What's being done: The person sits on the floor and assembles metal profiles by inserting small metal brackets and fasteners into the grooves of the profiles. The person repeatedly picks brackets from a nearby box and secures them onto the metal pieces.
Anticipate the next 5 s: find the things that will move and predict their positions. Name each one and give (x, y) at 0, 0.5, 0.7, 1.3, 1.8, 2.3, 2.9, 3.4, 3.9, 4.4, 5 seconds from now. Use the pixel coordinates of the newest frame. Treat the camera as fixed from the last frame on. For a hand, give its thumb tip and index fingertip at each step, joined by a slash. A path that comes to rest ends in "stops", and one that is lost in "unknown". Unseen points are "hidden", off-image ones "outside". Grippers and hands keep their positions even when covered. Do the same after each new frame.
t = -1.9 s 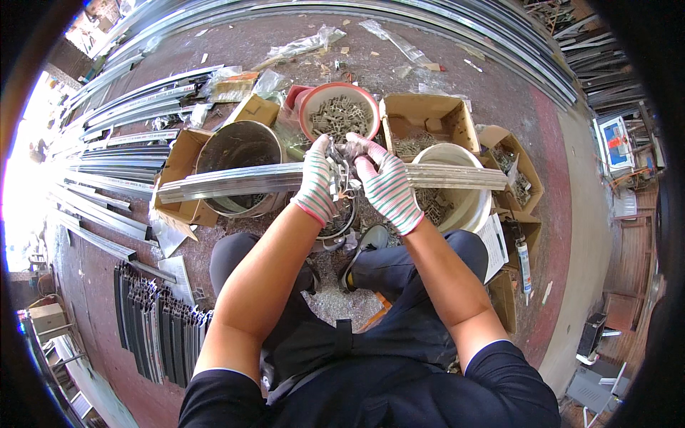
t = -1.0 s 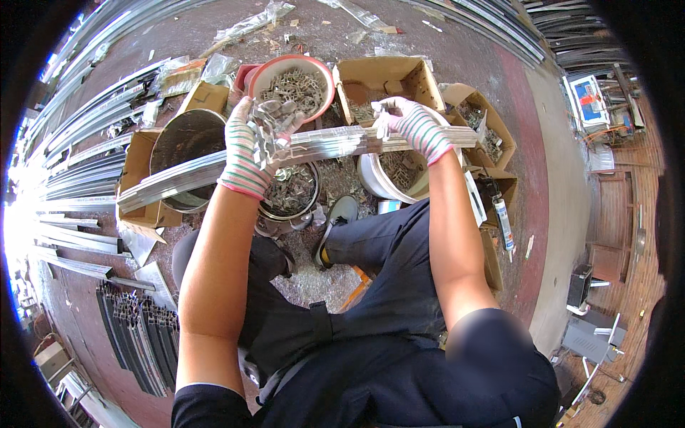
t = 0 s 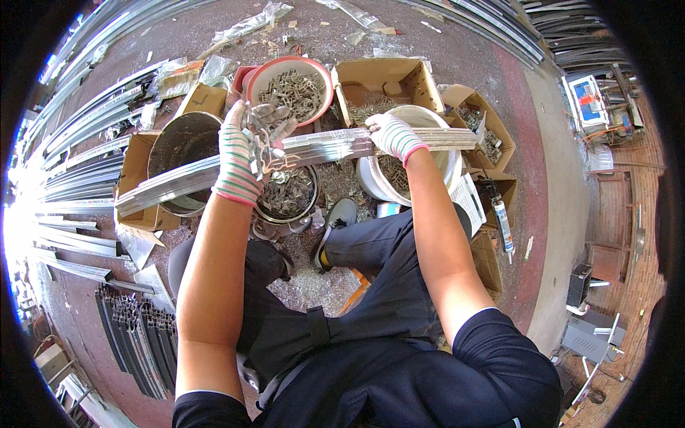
bunch of small metal brackets: (268, 136) (279, 140) (277, 142) (276, 139) (268, 132) (268, 134) (265, 137) (263, 138) (272, 136) (236, 123) (232, 120)
small metal bracket: hidden hidden hidden hidden hidden hidden hidden hidden (296, 152) (304, 136) (375, 129)
left hand: (240, 102)/(268, 107) (249, 106)/(284, 110) (244, 107)/(277, 106) (245, 107)/(277, 105) (229, 104)/(256, 104) (222, 102)/(240, 96) (206, 112)/(233, 101) (207, 108)/(232, 96) (219, 105)/(240, 95) (194, 108)/(214, 100) (183, 107)/(206, 94)
right hand: (374, 131)/(368, 127) (335, 119)/(333, 103) (296, 172)/(300, 131) (293, 163)/(293, 147) (296, 160)/(299, 148) (284, 169)/(290, 146) (283, 175)/(286, 151) (280, 177)/(285, 148) (290, 168)/(297, 151) (320, 147)/(326, 132) (376, 132)/(381, 129)

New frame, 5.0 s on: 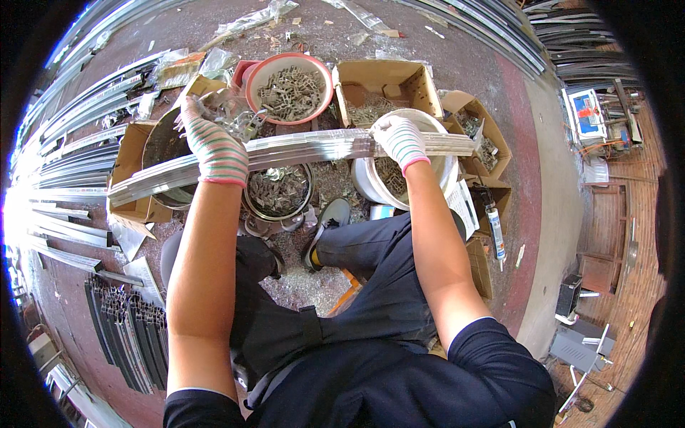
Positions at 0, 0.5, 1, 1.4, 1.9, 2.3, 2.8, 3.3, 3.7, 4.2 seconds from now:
bunch of small metal brackets: (230, 113) (233, 118) (265, 119) (281, 125) (268, 115) (244, 102) (205, 110) (213, 115) (222, 114) (230, 103)
small metal bracket: hidden hidden hidden (302, 134) (317, 116) (322, 134) hidden hidden hidden hidden
left hand: (182, 97)/(205, 86) (186, 97)/(211, 87) (233, 95)/(263, 97) (244, 95)/(274, 96) (240, 98)/(270, 97) (212, 87)/(243, 85) (175, 99)/(206, 92) (193, 107)/(218, 107) (211, 105)/(234, 109) (215, 96)/(236, 100)
right hand: (374, 134)/(379, 131) (379, 136)/(370, 129) (334, 122)/(332, 106) (289, 165)/(307, 118) (315, 131)/(316, 118) (319, 147)/(321, 162) (294, 209)/(303, 195) (294, 200)/(296, 191) (291, 191)/(296, 185) (293, 202)/(295, 191)

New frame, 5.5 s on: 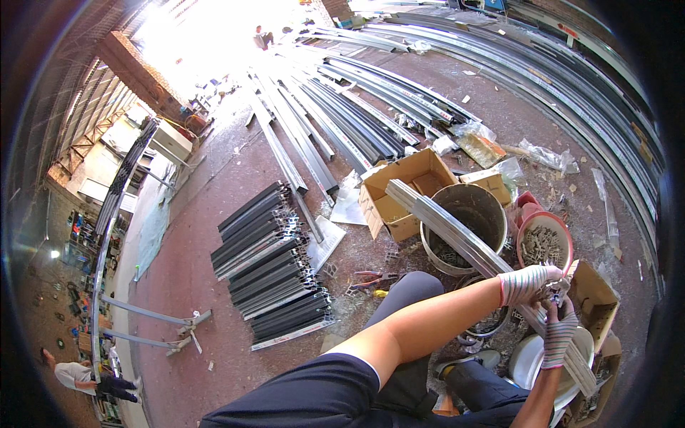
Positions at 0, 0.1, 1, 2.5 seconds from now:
bunch of small metal brackets: (554, 290) (554, 291) (557, 290) (565, 277)
left hand: (562, 272)/(561, 288) (561, 274)/(561, 288) (565, 274)/(566, 287) (569, 259)/(577, 266)
right hand: (552, 302)/(554, 296) (551, 303)/(553, 296) (562, 302)/(570, 291) (567, 331)/(569, 339)

